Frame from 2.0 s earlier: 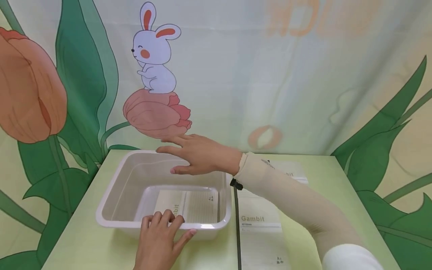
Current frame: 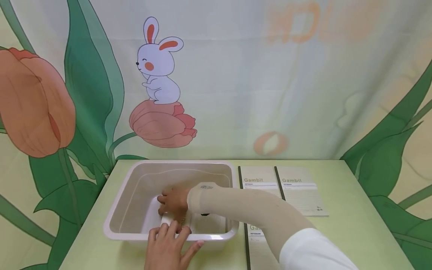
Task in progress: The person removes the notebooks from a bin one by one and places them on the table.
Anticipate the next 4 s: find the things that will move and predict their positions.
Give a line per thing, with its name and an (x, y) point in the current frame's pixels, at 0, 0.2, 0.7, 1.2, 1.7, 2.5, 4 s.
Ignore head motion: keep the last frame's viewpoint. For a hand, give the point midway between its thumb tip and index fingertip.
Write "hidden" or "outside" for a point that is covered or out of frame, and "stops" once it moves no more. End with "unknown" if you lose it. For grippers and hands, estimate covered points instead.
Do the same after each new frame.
Gambit notebook with dark spine: (195, 219) (195, 219) (192, 216) (181, 210) (180, 195) (215, 151) (323, 229)
right hand: (168, 211) (167, 209) (164, 204) (159, 187) (161, 166) (212, 122) (299, 189)

